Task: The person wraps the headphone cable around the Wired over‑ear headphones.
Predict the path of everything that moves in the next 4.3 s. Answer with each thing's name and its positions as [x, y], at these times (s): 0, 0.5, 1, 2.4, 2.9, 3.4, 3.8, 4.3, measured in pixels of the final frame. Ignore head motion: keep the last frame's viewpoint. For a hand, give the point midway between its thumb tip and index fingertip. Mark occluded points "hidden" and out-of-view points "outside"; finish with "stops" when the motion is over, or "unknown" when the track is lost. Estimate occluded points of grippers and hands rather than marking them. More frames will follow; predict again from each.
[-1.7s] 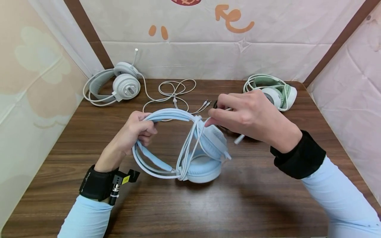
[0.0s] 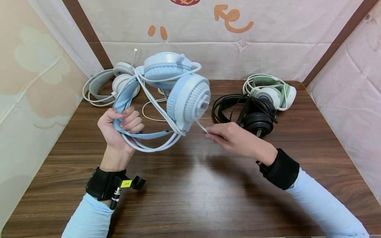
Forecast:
light blue headphones: [166, 100] [166, 108] [183, 123] [322, 145] [319, 142] [314, 138] stops
white headphones: [111, 84] [111, 84] [111, 84] [114, 82] [131, 103] [149, 138] [142, 117] hidden
left hand: [115, 117] [119, 119] [136, 125] [113, 84] [136, 112] [111, 143] [113, 113] unknown
right hand: [199, 137] [191, 156] [194, 156] [299, 161] unknown

